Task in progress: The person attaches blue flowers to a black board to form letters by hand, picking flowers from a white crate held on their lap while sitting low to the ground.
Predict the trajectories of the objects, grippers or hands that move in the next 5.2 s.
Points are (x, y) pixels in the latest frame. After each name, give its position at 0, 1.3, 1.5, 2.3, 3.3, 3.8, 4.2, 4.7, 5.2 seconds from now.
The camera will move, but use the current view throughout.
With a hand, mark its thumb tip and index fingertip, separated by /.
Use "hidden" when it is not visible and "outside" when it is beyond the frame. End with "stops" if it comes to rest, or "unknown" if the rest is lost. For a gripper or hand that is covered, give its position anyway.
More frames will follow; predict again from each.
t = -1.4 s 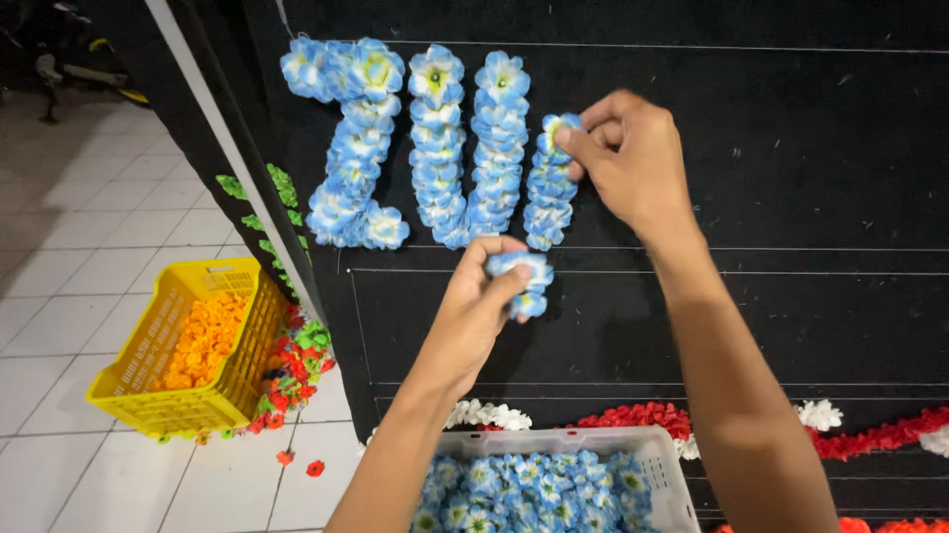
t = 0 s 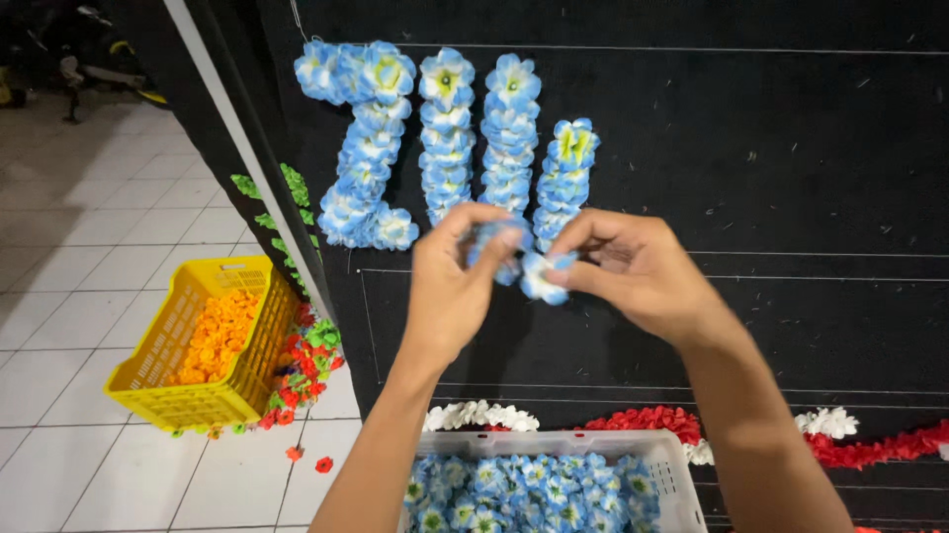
blue fabric flower: (546, 277) (585, 123) (572, 126) (571, 115) hidden hidden hidden hidden hidden
blue fabric flower: (500, 246) (504, 226) (516, 226) (617, 116) (574, 112) hidden hidden hidden hidden
left hand: (515, 232)/(515, 217) (509, 232)/(508, 196) (516, 228)/(520, 213) (564, 200)/(574, 129) (558, 200)/(569, 139) (553, 204)/(559, 166) (559, 269)/(560, 239) (517, 529)/(502, 488) (493, 522)/(505, 498)
right hand: (548, 278)/(544, 263) (593, 125)/(600, 116) (568, 124)/(580, 129) (597, 119)/(602, 113) (577, 93)/(603, 97) unknown

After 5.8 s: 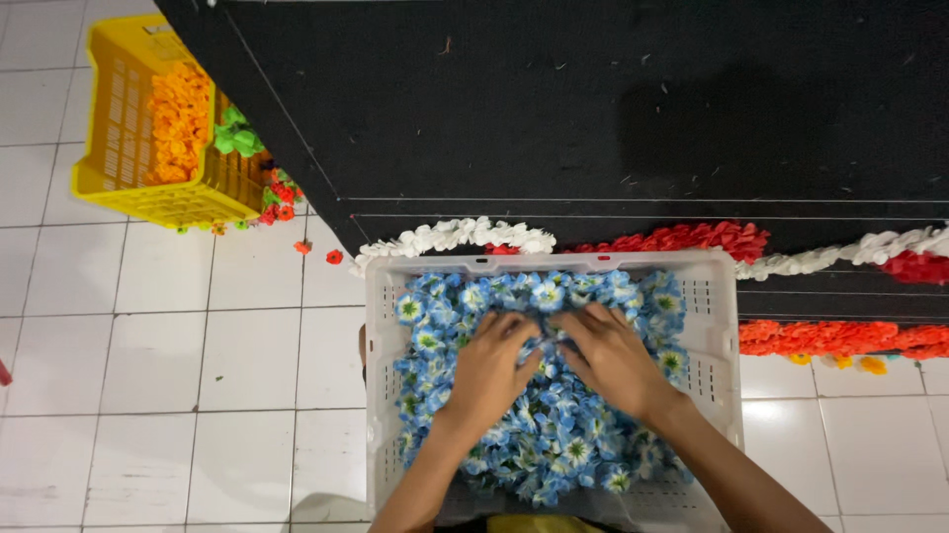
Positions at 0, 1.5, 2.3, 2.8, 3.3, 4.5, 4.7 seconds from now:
handful of blue flowers: hidden outside (530, 150) (527, 122) (535, 117) (506, 23) outside
left hand: (539, 349)/(537, 334) outside (543, 109)/(527, 90) (551, 91)/(537, 64) (565, 82)/(551, 66) outside outside

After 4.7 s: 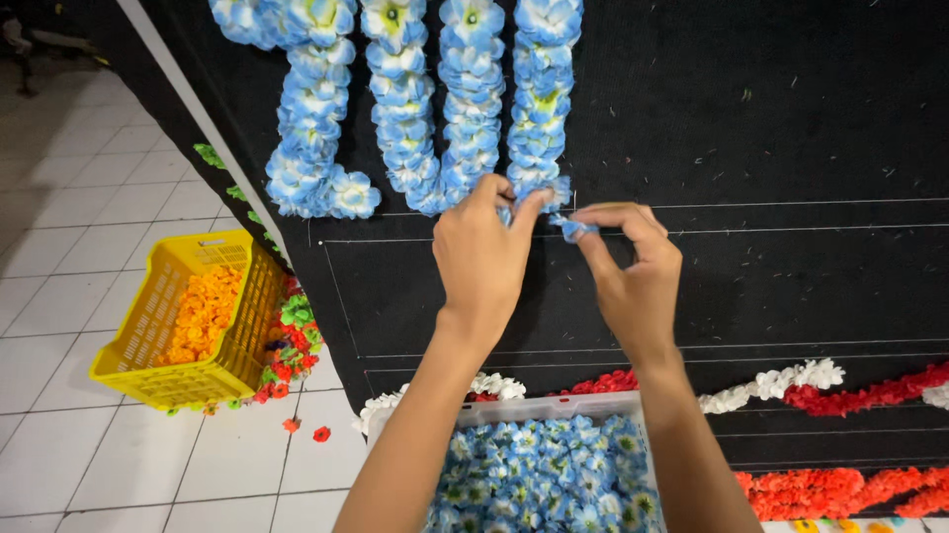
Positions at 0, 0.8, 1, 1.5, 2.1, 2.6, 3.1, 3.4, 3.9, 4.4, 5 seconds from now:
handful of blue flowers: (506, 216) (514, 301) (505, 337) (562, 338) hidden hidden hidden hidden hidden hidden hidden
blue fabric flower: (572, 227) (565, 191) (565, 191) (565, 191) (565, 191) hidden hidden hidden hidden hidden hidden
blue fabric flower: hidden hidden (515, 312) (554, 308) (606, 264) (573, 217) (579, 206) (575, 197) (577, 201) (571, 196) (575, 194)
left hand: (550, 197)/(512, 199) (494, 234)/(506, 219) (487, 247)/(511, 240) (554, 327)/(551, 319) (522, 283)/(558, 218) (508, 269)/(554, 208) (504, 268)/(549, 200) (505, 267)/(549, 200) (500, 267)/(546, 198) (499, 273)/(543, 202) (534, 494)/(537, 450)
right hand: (583, 228)/(578, 221) (548, 275)/(544, 261) (531, 310)/(526, 305) (576, 317)/(581, 310) (612, 266)/(614, 256) (578, 216)/(581, 212) (580, 203)/(583, 195) (578, 192)/(583, 185) (584, 205)/(589, 200) (582, 184)/(597, 186) (635, 193)/(629, 185)

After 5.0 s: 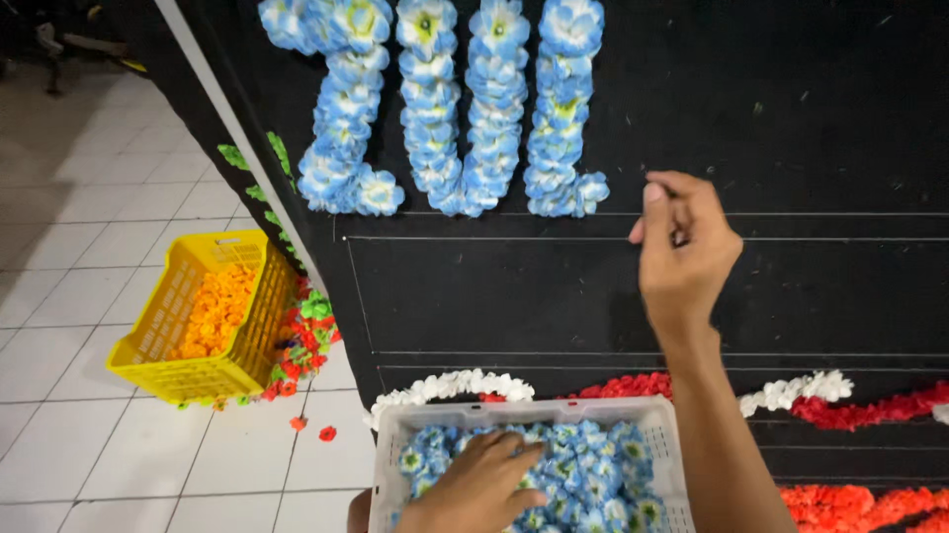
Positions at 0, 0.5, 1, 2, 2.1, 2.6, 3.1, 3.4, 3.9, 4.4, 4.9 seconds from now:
white plastic crate of blue flowers: (531, 471) (543, 487) outside (646, 507) (649, 498) (665, 457) stops
blue fabric flower: hidden hidden hidden hidden hidden (625, 467) (632, 449) (620, 425) (659, 294) (639, 200) (640, 190)
handful of blue flowers: hidden hidden hidden hidden hidden hidden outside (562, 494) (576, 381) (583, 326) (592, 296)
left hand: (543, 489)/(546, 447) outside/(364, 493) outside/(398, 532) outside/(466, 511) outside/(457, 499) outside/(568, 496) outside/(576, 529) (563, 480)/(566, 469) (585, 364)/(578, 348) (599, 312)/(599, 293) (604, 274)/(598, 266)
right hand: (652, 195)/(646, 187) (596, 327)/(592, 289) (664, 430)/(654, 422) (639, 492)/(619, 470) (635, 493)/(614, 476) (628, 463)/(631, 477) (631, 457)/(629, 445) (625, 433)/(613, 421) (658, 300)/(657, 284) (639, 200)/(643, 190) (642, 190)/(654, 190)

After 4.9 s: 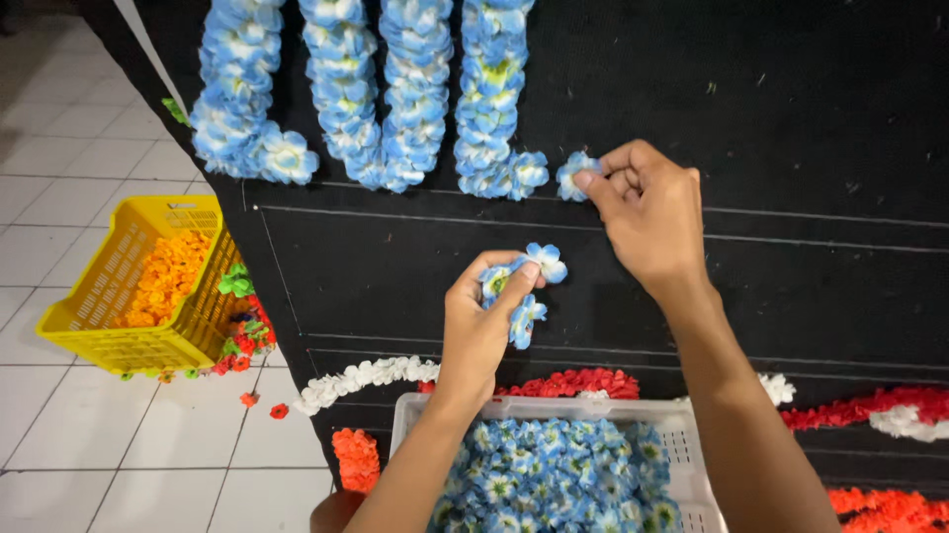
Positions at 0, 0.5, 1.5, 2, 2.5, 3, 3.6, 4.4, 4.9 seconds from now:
handful of blue flowers: (522, 289) (517, 289) (509, 265) (551, 226) (551, 265) (575, 271) hidden hidden (524, 250)
blue fabric flower: hidden (576, 234) (585, 159) (585, 159) hidden hidden hidden hidden hidden
blue fabric flower: hidden hidden (550, 288) (610, 203) (591, 159) (600, 137) (601, 143) hidden hidden
blue fabric flower: hidden hidden hidden hidden hidden (593, 235) (638, 217) (589, 168) (590, 142)
left hand: (534, 266)/(532, 257) (529, 254)/(534, 249) (536, 254)/(539, 242) (547, 250)/(582, 168) (549, 270)/(555, 230) (569, 260)/(584, 187) (601, 136)/(597, 143) (540, 262)/(573, 182) (559, 228)/(558, 187)
right hand: (584, 177)/(596, 178) (579, 234)/(584, 226) (558, 282)/(563, 278) (617, 208)/(622, 196) (597, 161)/(603, 150) (591, 237)/(594, 231) (629, 218)/(641, 196) (597, 166)/(598, 151) (575, 242)/(579, 232)

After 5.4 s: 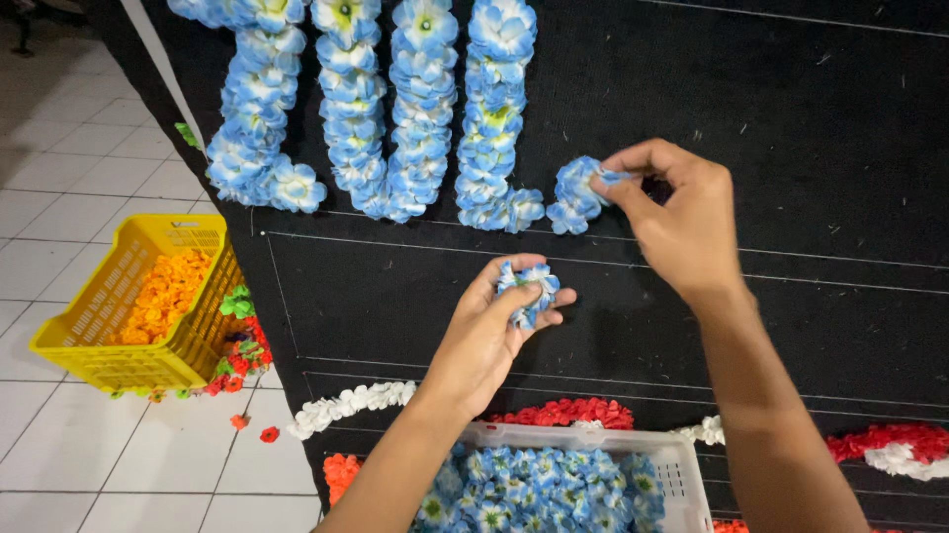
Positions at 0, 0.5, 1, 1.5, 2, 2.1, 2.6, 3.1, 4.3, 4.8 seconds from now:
handful of blue flowers: (528, 292) (536, 284) (491, 286) (516, 283) (553, 274) (550, 261) (545, 270) (578, 275) hidden hidden
blue fabric flower: hidden hidden (588, 237) (584, 167) (582, 164) (581, 155) (590, 154) stops
blue fabric flower: hidden hidden hidden hidden hidden hidden (575, 253) (596, 246) (603, 208) (613, 155)
left hand: (537, 292)/(540, 264) (543, 274)/(556, 270) (509, 256)/(504, 267) (517, 261)/(535, 252) (558, 272)/(550, 237) (557, 265)/(545, 233) (571, 272)/(562, 229) (578, 273)/(573, 256) (562, 222)/(573, 173) (578, 236)/(592, 169)
right hand: (601, 186)/(602, 173) (585, 193)/(605, 191) (595, 231)/(600, 219) (598, 169)/(602, 162) (592, 164)/(600, 154) (600, 166)/(602, 163) (581, 258)/(574, 245) (612, 241)/(610, 224) (601, 224)/(615, 227) (626, 161)/(630, 155)

